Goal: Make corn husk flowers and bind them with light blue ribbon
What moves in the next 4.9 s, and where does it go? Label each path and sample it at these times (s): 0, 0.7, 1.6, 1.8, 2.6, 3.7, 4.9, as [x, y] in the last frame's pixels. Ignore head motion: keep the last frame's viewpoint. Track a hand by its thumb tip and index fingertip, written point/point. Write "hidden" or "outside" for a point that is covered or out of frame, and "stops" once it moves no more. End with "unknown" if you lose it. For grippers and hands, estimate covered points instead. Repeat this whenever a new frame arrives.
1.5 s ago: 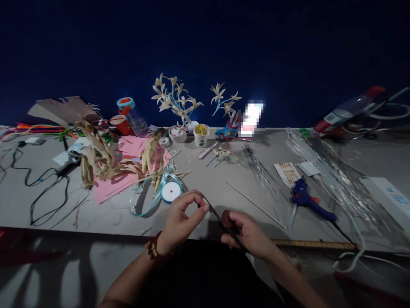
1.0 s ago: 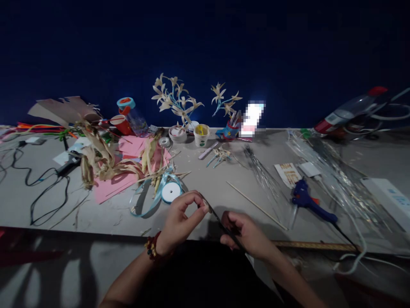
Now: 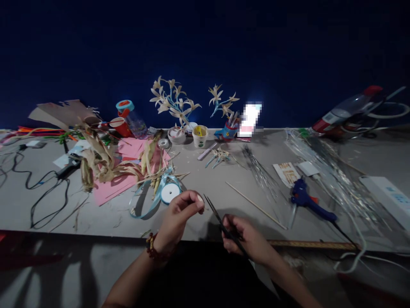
black scissors: [222, 224] [220, 225] [220, 224] [220, 224] [226, 210] hidden [214, 203]
small corn husk petal: [201, 199] [200, 199] [201, 198] [200, 198] [202, 201] [208, 219] [211, 209]
left hand: [203, 202]/[199, 205] [203, 201]/[199, 205] [204, 201]/[200, 204] [203, 201]/[199, 203] [204, 203]/[201, 206] [208, 220]/[204, 225] [203, 207]/[203, 210]
right hand: [218, 244]/[228, 234] [213, 245]/[226, 235] [212, 244]/[227, 235] [212, 243]/[227, 235] [229, 218]/[232, 209] [213, 222]/[206, 213] [220, 208]/[220, 215]

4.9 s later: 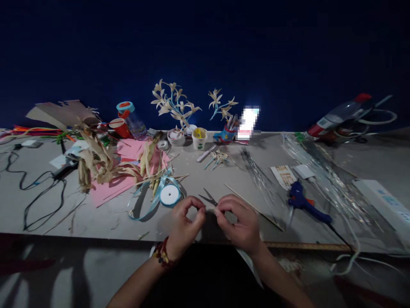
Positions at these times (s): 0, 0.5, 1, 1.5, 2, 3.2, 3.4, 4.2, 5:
small corn husk petal: [211, 210] [213, 208] [213, 210] [217, 210] [219, 209] [212, 209] [215, 211] [209, 212] [213, 211]
left hand: [202, 208]/[202, 211] [210, 209]/[215, 215] [210, 212]/[215, 215] [214, 210]/[216, 215] [215, 209]/[215, 214] [207, 212]/[212, 218] [211, 215]/[214, 221] [206, 214]/[210, 221] [208, 212]/[209, 219]
right hand: [219, 210]/[220, 216] [218, 212]/[216, 216] [218, 213]/[217, 218] [222, 212]/[220, 217] [224, 213]/[222, 216] [236, 205]/[232, 202] [221, 212]/[217, 213] [235, 202]/[232, 207] [222, 211]/[219, 209]

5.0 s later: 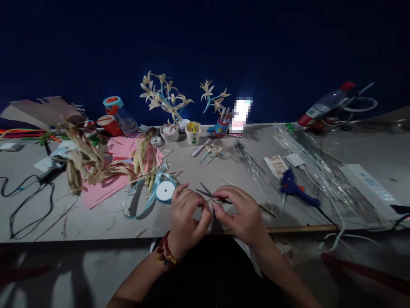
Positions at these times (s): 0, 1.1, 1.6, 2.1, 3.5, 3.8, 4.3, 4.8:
small corn husk petal: [210, 203] [213, 215] [216, 217] [216, 218] [220, 224] [218, 223] stops
left hand: [205, 204]/[207, 211] [212, 212]/[208, 215] [214, 215]/[211, 217] [216, 217]/[212, 220] [219, 223]/[215, 226] [214, 223]/[210, 225] [211, 220]/[207, 223] [212, 220]/[208, 223]
right hand: [219, 202]/[216, 201] [215, 215]/[216, 218] [218, 215]/[219, 218] [219, 216]/[220, 220] [221, 223]/[225, 227] [233, 216]/[232, 218] [229, 210]/[230, 212] [220, 218]/[222, 219]

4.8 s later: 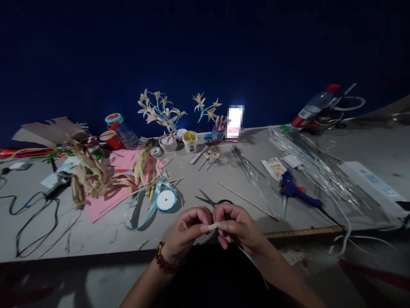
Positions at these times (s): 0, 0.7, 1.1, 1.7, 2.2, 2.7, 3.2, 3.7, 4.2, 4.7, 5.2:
small corn husk petal: [213, 227] [210, 226] [213, 222] [209, 227] [203, 192] [193, 152] hidden hidden hidden hidden hidden
left hand: [209, 227]/[206, 230] [210, 226]/[207, 229] [206, 220]/[206, 223] [205, 227]/[201, 230] [191, 209]/[194, 209] [193, 208]/[196, 211] [193, 209]/[197, 213] [198, 209]/[199, 215] [142, 188]/[144, 187] stops
right hand: [216, 224]/[219, 225] [211, 221]/[216, 224] [216, 217]/[219, 221] [221, 216]/[222, 220] [204, 191]/[206, 194] [190, 156]/[189, 150] unknown

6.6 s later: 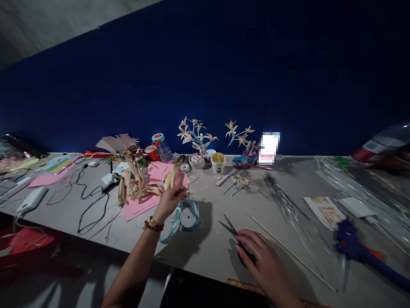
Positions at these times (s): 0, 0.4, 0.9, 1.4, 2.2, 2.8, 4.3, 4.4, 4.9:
long dried corn husk: hidden hidden [169, 179] [166, 179] [161, 191] [130, 189] [157, 191] stops
wide pale corn husk: hidden hidden hidden hidden [197, 224] [219, 221] [226, 223] [226, 230] [227, 230]
left hand: [187, 191]/[188, 189] [170, 187]/[172, 187] [166, 186]/[166, 185] [171, 194]/[169, 195] [179, 200]/[181, 209] [148, 196]/[153, 205] [220, 234]/[217, 239] [225, 240]/[224, 247] [224, 234]/[221, 237]
right hand: [240, 246]/[235, 239] [241, 246]/[237, 240] [244, 247]/[239, 240] [228, 238]/[222, 227] [195, 217]/[190, 220] [221, 206]/[216, 213] [236, 234]/[236, 240] [234, 236]/[233, 235] [233, 233]/[237, 244]

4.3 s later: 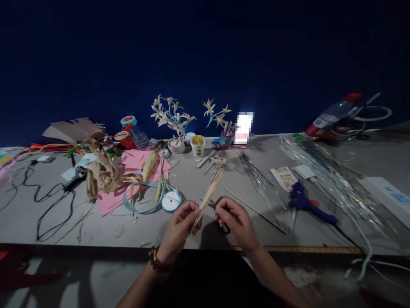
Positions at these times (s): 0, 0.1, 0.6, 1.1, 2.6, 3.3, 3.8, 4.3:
wide pale corn husk: [207, 199] [207, 205] [207, 206] [208, 207] [205, 207] [204, 205] [203, 215] [145, 166]
left hand: [201, 210]/[199, 215] [206, 214]/[205, 221] [205, 209]/[202, 213] [206, 212]/[203, 212] [205, 212]/[203, 213] [205, 214]/[203, 216] [205, 231]/[203, 230] [146, 179]/[143, 179]
right hand: [216, 207]/[216, 213] [214, 209]/[213, 209] [213, 207]/[217, 216] [211, 216]/[216, 218] [208, 219]/[214, 220] [209, 218]/[214, 221] [216, 213]/[218, 216] unknown

